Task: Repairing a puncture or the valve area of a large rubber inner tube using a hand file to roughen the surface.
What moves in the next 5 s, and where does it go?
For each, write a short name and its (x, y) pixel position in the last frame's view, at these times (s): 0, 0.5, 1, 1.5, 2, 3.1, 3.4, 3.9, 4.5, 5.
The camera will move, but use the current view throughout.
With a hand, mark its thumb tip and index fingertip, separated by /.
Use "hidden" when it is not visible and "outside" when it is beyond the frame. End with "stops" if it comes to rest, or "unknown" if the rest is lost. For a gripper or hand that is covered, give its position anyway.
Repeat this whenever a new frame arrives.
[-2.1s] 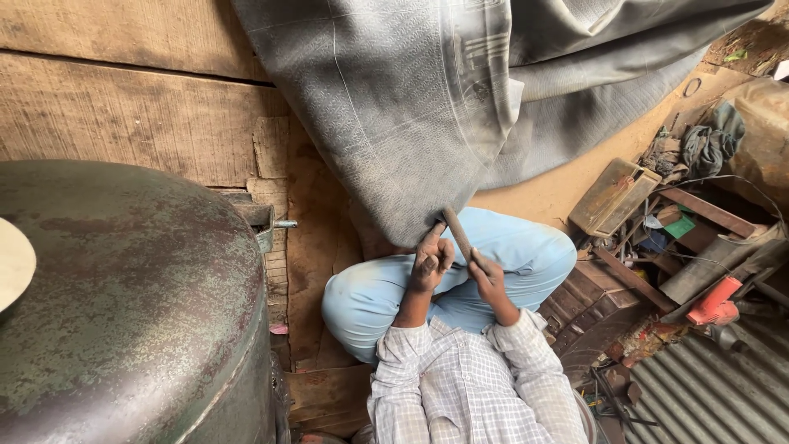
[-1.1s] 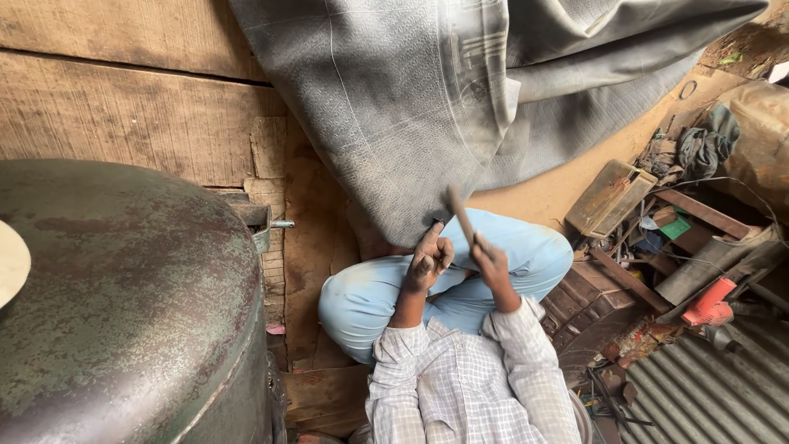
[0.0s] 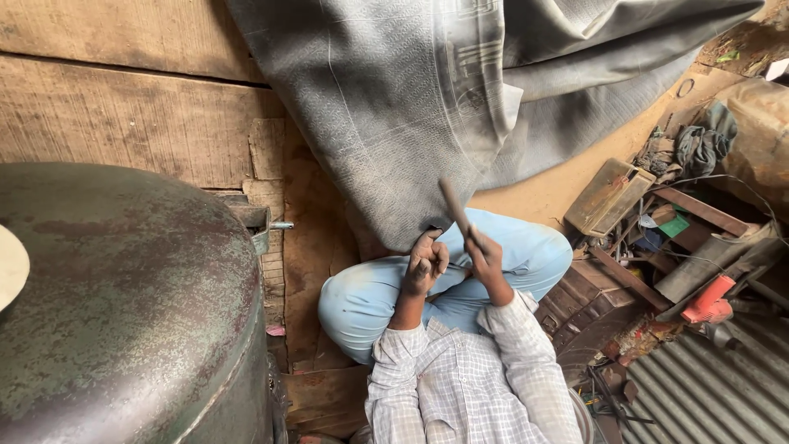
metal hand file: (455, 207) (446, 192) (438, 188) (437, 216) (444, 231) (449, 239) (451, 191) (426, 180) (444, 191) (421, 198)
large grey rubber inner tube: (451, 95) (450, 95) (450, 93) (450, 94) (449, 96) (446, 96) (445, 94) (422, 82) (444, 96) (420, 88)
left hand: (421, 263)/(442, 228) (421, 267)/(441, 228) (420, 267)/(440, 229) (417, 263)/(440, 230) (418, 262)/(440, 231) (418, 261)/(440, 232) (414, 259)/(436, 228) (398, 262)/(423, 227) (403, 282)/(431, 246) (394, 264)/(419, 229)
right hand: (469, 241)/(468, 225) (463, 235)/(464, 217) (458, 233)/(458, 215) (456, 247)/(456, 229) (459, 258)/(457, 241) (462, 263)/(460, 247) (459, 235)/(459, 216) (441, 230)/(440, 212) (452, 247)/(457, 227) (435, 241)/(436, 222)

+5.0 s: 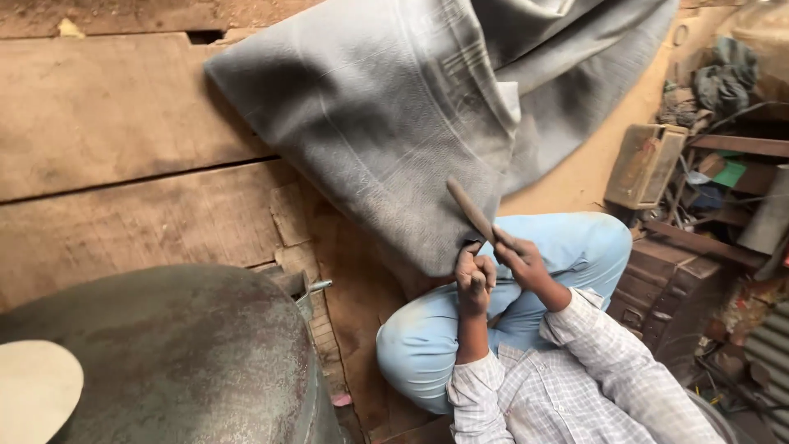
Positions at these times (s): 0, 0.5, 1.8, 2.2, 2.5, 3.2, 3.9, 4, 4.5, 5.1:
metal hand file: (472, 212) (494, 234) (475, 198) (498, 246) (492, 198) (515, 235) (515, 243) (502, 233) (516, 244) (515, 238)
large grey rubber inner tube: (448, 109) (454, 107) (454, 106) (455, 100) (465, 102) stops
left hand: (474, 281)/(484, 242) (479, 280)/(491, 242) (477, 276)/(489, 241) (481, 274)/(494, 236) (487, 273)/(497, 235) (497, 268)/(505, 232) stops
right hand: (500, 250)/(494, 232) (516, 266)/(511, 246) (501, 242)/(497, 222) (518, 269)/(512, 252) (518, 239)/(512, 222) (535, 257)/(527, 245) (534, 267)/(527, 250) (525, 259)/(520, 240) (535, 266)/(528, 249) (532, 262)/(525, 245)

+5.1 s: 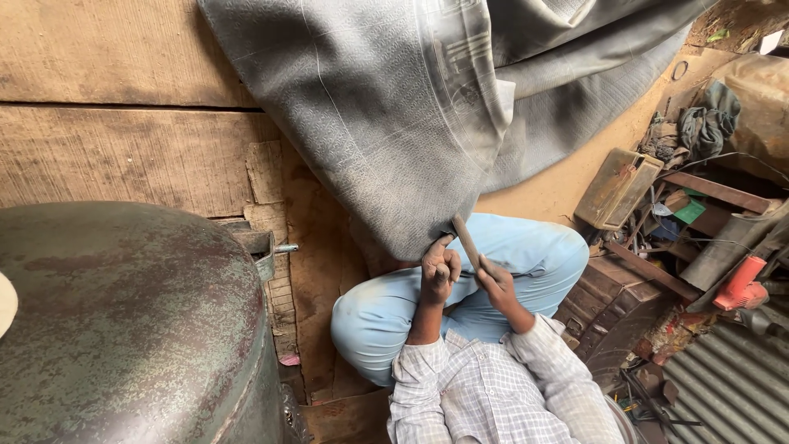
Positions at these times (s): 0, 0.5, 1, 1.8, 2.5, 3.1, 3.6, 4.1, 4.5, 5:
metal hand file: (467, 243) (469, 246) (461, 224) (464, 243) (451, 224) (447, 212) (457, 240) (467, 247) (468, 196) (458, 192)
right hand: (479, 269)/(475, 251) (482, 270)/(477, 258) (477, 256)/(473, 238) (478, 271)/(474, 252) (471, 256)/(468, 238) (468, 250)/(467, 230) (474, 267)/(471, 248) (481, 271)/(477, 254) (479, 242)/(477, 224) (470, 239)/(469, 220)

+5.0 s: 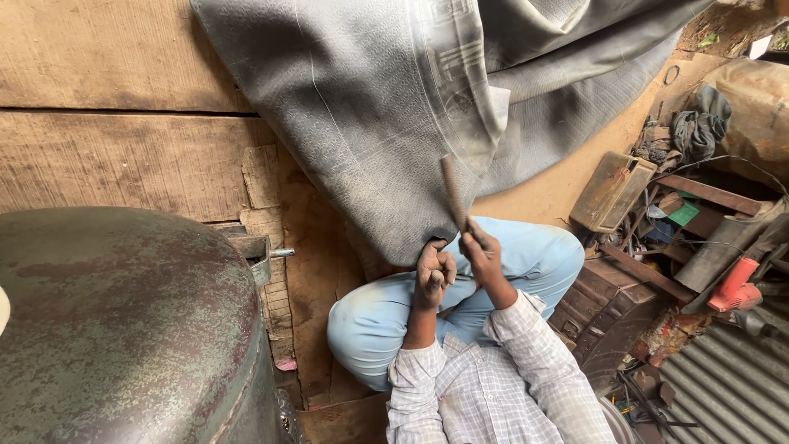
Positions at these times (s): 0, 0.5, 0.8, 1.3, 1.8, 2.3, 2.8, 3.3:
metal hand file: (454, 194) (444, 211) (462, 250) (470, 213) (474, 229) stops
right hand: (467, 240)/(465, 221) (462, 249)/(461, 231) (477, 272)/(472, 259) (481, 249)/(481, 229) (488, 264)/(488, 243) stops

